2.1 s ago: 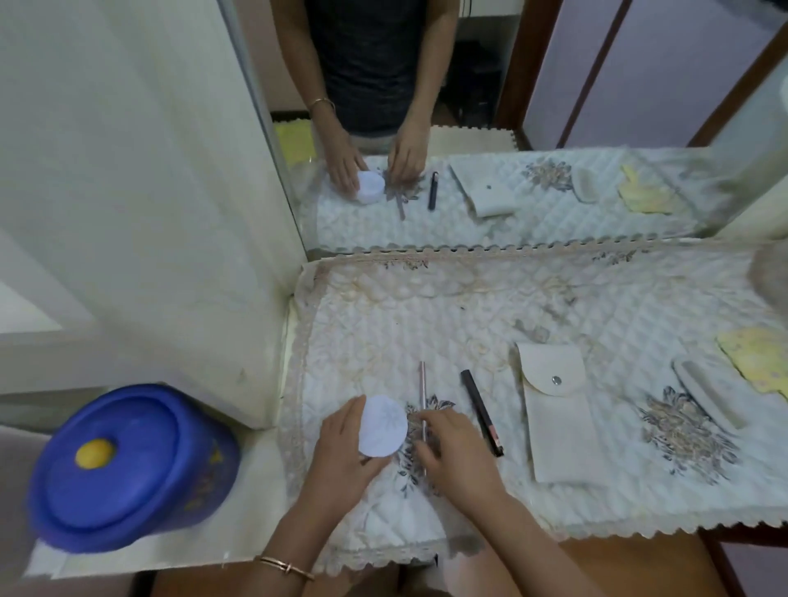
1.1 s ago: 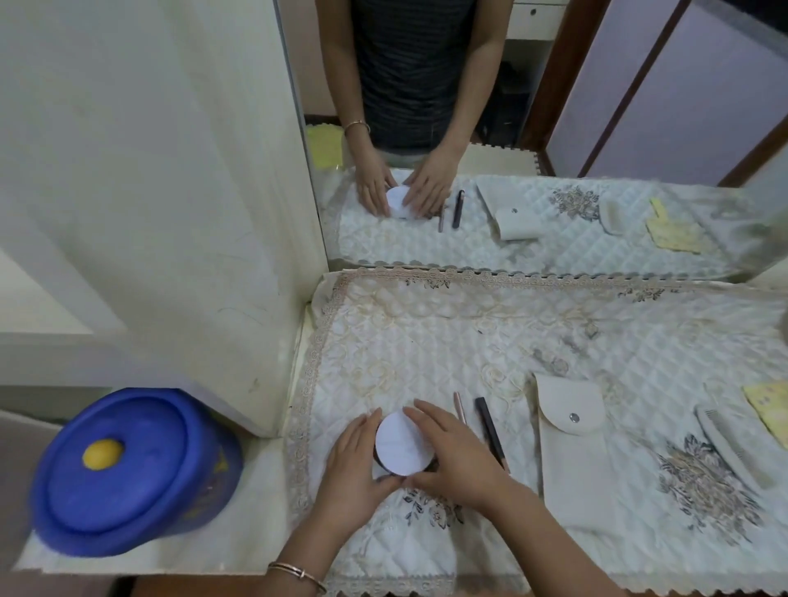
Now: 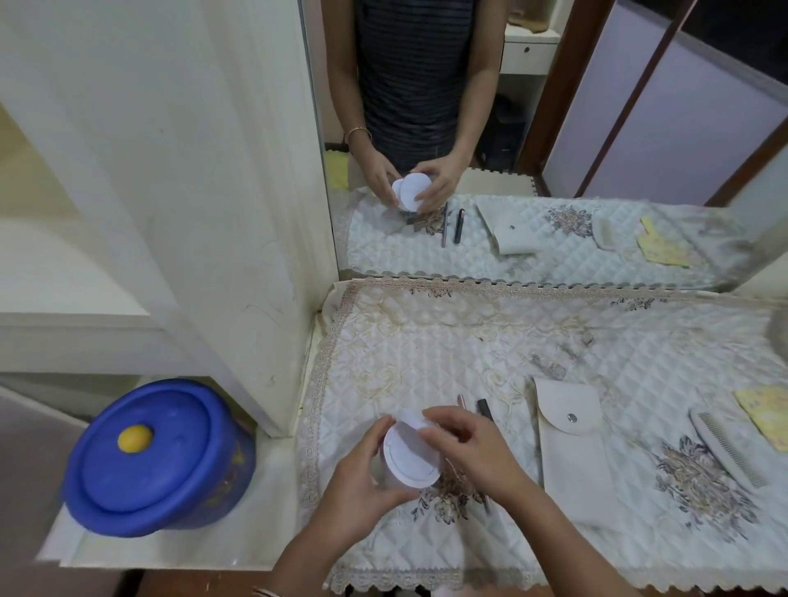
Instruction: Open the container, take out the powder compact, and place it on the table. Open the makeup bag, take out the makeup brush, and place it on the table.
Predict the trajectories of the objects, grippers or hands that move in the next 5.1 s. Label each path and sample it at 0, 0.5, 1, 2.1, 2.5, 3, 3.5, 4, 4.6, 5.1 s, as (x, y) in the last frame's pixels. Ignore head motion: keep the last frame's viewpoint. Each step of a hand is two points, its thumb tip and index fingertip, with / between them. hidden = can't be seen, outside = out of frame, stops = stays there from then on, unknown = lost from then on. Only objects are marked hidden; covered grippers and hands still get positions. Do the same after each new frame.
round white powder compact: (411, 453) (407, 434) (411, 430) stops
thin silver-pink makeup pencil: (465, 409) (465, 409) (465, 409) (497, 432) (502, 427) (475, 422) (476, 460) (478, 434) stops
small silver-pink pencil cap: hidden hidden hidden hidden (502, 401) (500, 420) (476, 443) stops
black cosmetic pen: (486, 412) (486, 412) hidden (536, 447) (541, 459) (541, 459) (520, 437) (520, 446) (523, 454) (514, 462)
short black pen cap: hidden hidden hidden hidden hidden hidden hidden (513, 408) (511, 451) (504, 446)
left hand: (421, 488)/(392, 410) (419, 474)/(388, 411) (427, 476)/(398, 419) (486, 445)/(488, 440) (486, 435)/(501, 436) (473, 425)/(472, 429) (464, 437)/(464, 443) (495, 409)/(508, 419) (499, 437)/(490, 435) (491, 437)/(485, 426)
right hand: (419, 428)/(419, 420) (428, 377)/(421, 393) (435, 380)/(431, 382) (509, 423)/(511, 420) (501, 384)/(503, 387) (493, 411)/(501, 407) (505, 425)/(505, 412) (503, 436)/(512, 419) (516, 436)/(516, 424) (526, 444)/(525, 428)

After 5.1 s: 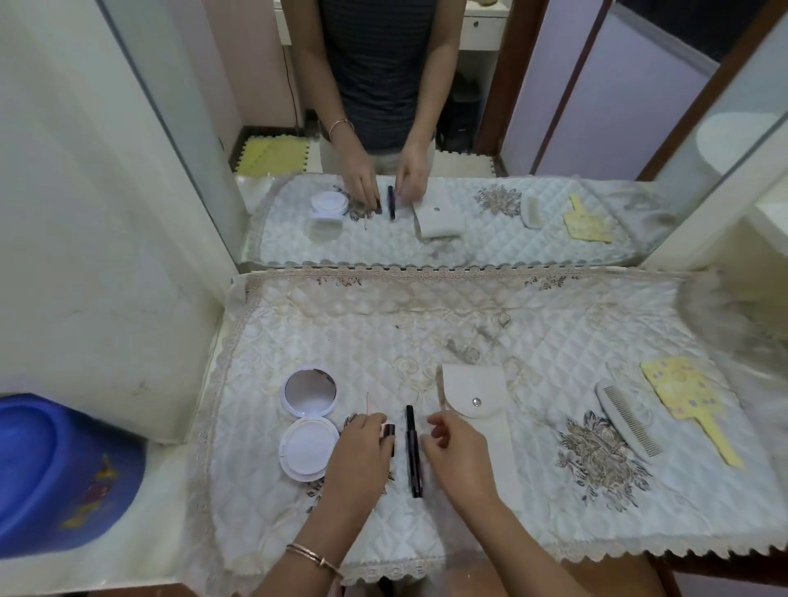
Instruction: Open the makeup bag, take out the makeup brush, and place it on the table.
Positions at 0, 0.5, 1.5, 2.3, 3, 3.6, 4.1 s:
black cosmetic pen: (414, 452) (408, 439) (426, 441) stops
white makeup brush pouch: (480, 431) (457, 443) (476, 437) (504, 441) (489, 446) (380, 448) (422, 472)
pair of silver makeup brushes: hidden hidden hidden hidden hidden (465, 438) (457, 409)
left hand: (390, 428)/(389, 417) (415, 504)/(413, 484) (496, 408)/(434, 374) (526, 436)/(511, 400) (502, 444)/(496, 404) (388, 439)/(374, 418) (436, 461)/(416, 431)
right hand: (425, 432)/(428, 416) (441, 462)/(472, 408) (490, 382)/(481, 388) (553, 314)/(553, 300) (515, 357)/(532, 357) (467, 381)/(473, 376) (418, 403)/(429, 394)

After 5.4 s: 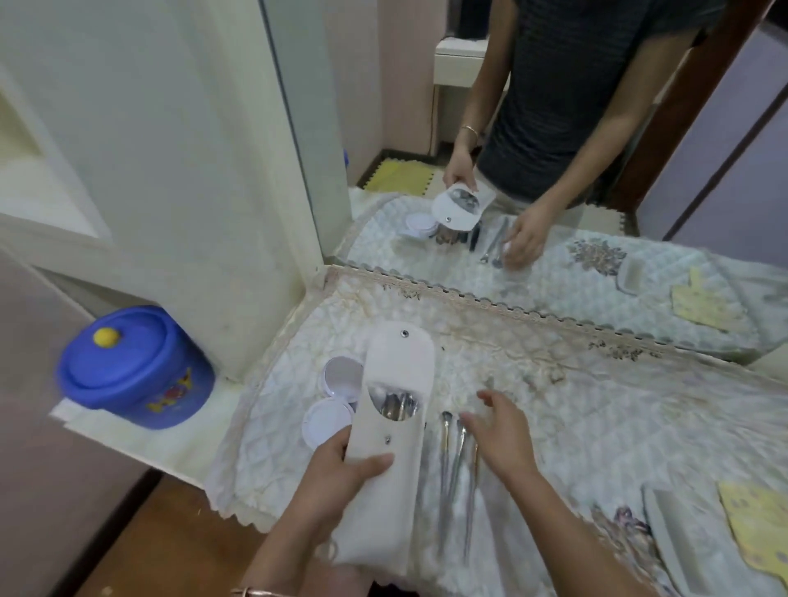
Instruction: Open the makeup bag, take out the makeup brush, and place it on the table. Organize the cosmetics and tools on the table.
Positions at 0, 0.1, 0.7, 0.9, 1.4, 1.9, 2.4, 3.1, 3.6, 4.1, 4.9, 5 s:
white makeup brush pouch: (384, 470) (397, 482) (463, 507) (504, 528) (516, 500) stops
white comb: (674, 538) (674, 538) (674, 538) (674, 538) (674, 538) (674, 538) (674, 538) (616, 519) (606, 505) (631, 532) stops
yellow hand mirror: (758, 529) (758, 529) (758, 529) (758, 529) (758, 529) (758, 529) (758, 529) (758, 529) (770, 533) (710, 527) (634, 524) (632, 522)
left hand: (395, 464)/(387, 441) (411, 474)/(404, 443) (480, 474)/(483, 468) (516, 489)/(520, 479) (472, 537)/(473, 492) (479, 531)/(472, 482) (529, 546)/(518, 444) (556, 540)/(519, 468) (602, 548)/(566, 530) (591, 584)/(557, 518) (604, 578)/(562, 511) (599, 579)/(558, 513)
right hand: (464, 407)/(478, 389) (470, 375)/(479, 357) (476, 485)/(475, 474) (523, 499)/(552, 467) (528, 476)/(548, 459) (523, 501)/(542, 472) (607, 543)/(609, 525) (580, 511)/(599, 479) outside/(786, 553) (738, 576)/(733, 567) (608, 573)/(633, 539) (611, 556)/(619, 520)

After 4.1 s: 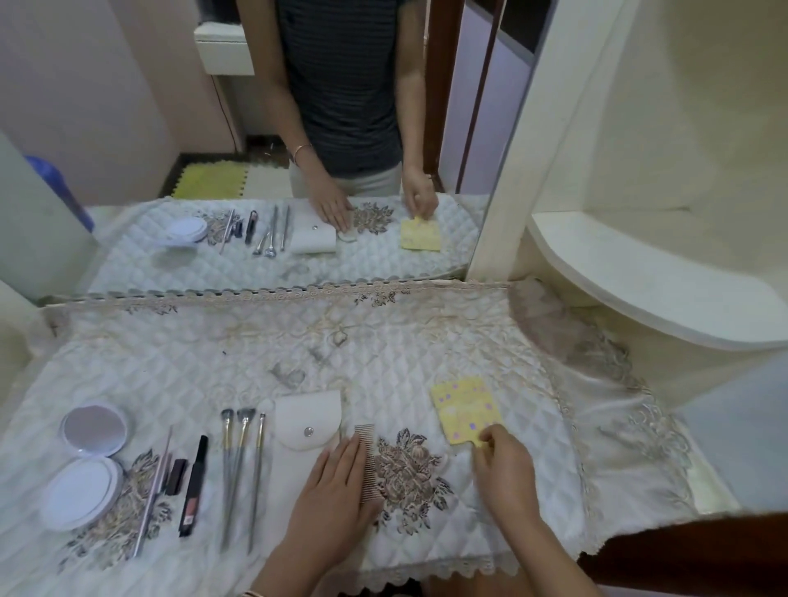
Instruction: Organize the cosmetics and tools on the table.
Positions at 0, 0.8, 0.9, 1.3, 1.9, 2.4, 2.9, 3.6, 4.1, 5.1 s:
white makeup brush pouch: (303, 468) (303, 468) (303, 468) (303, 468) (303, 468) (311, 467) (311, 468) (319, 461) stops
pair of silver makeup brushes: (232, 473) (232, 473) (232, 473) (232, 473) (232, 473) (232, 473) (222, 453) (208, 481) (214, 481) (188, 438)
slim silver makeup brush: (256, 480) (256, 480) (256, 480) (256, 480) (256, 480) (256, 480) (256, 480) (244, 436) (237, 473) (211, 441)
white comb: (362, 463) (362, 463) (362, 463) (362, 463) (379, 449) stops
yellow hand mirror: (465, 414) (414, 439) (412, 438) (421, 433) (422, 435) (426, 440) stops
left hand: (382, 509)/(358, 465) (388, 498)/(360, 457) (386, 501)/(360, 460) (397, 496)/(369, 470) (392, 476)/(368, 454) (336, 512)/(283, 459) (261, 496)/(257, 483) (228, 503)/(242, 457) (236, 495)/(244, 485) (176, 504)/(192, 466)
right hand: (479, 443)/(477, 438) (391, 492)/(409, 453) (387, 478)/(400, 442) (394, 449)/(408, 431) (399, 460)/(409, 422) (310, 443)/(306, 397) (286, 441)/(298, 415) (249, 479)/(263, 460) (245, 495)/(255, 466) (182, 478)/(197, 442)

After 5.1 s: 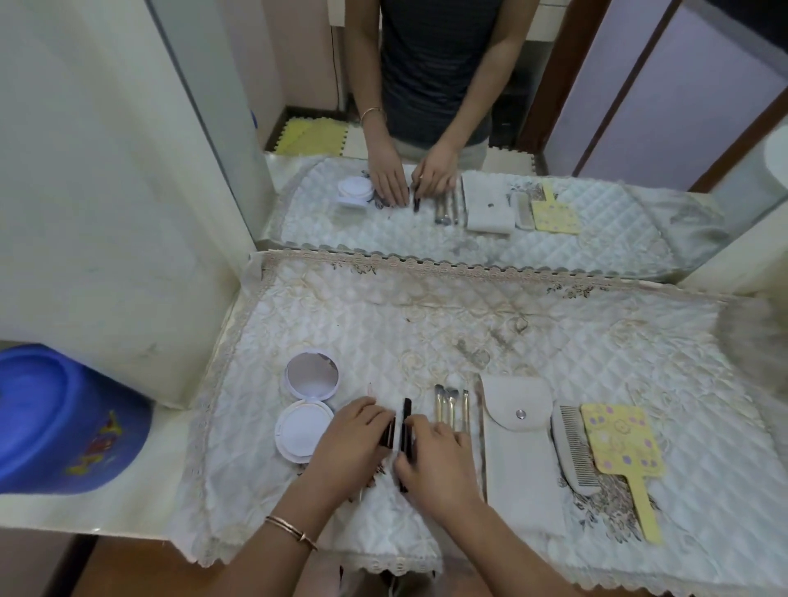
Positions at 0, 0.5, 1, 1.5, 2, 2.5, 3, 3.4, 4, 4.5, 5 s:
round white powder compact: (307, 409) (307, 409) (307, 409) (307, 409) (307, 409) (307, 409) (307, 409) (307, 409) (307, 409) (337, 416) (381, 423)
thin silver-pink makeup pencil: (368, 429) (368, 429) (368, 429) (365, 446) (360, 436) (391, 457) (394, 454) (400, 453) stops
small silver-pink pencil cap: hidden hidden hidden (372, 428) (366, 429) (402, 450) (402, 450) (407, 449) stops
black cosmetic pen: (406, 443) (431, 446) stops
short black pen cap: (388, 433) (419, 441) stops
left hand: (389, 460)/(395, 426) (414, 465)/(421, 425) (417, 474)/(414, 434) (363, 438)/(360, 412) (358, 447)/(348, 443) (391, 474)/(383, 462) (395, 468)/(389, 450) (403, 468)/(397, 449) (400, 458)/(390, 425) (357, 459)/(323, 406) (399, 470)/(368, 416)
right hand: (400, 437)/(404, 405) (425, 448)/(422, 424) (424, 462)/(419, 444) (395, 446)/(395, 426) (364, 436)/(362, 399) (406, 471)/(401, 422) (409, 472)/(406, 421) (406, 470)/(415, 419) (414, 462)/(420, 421) (433, 457)/(437, 422) (475, 459)/(489, 424)

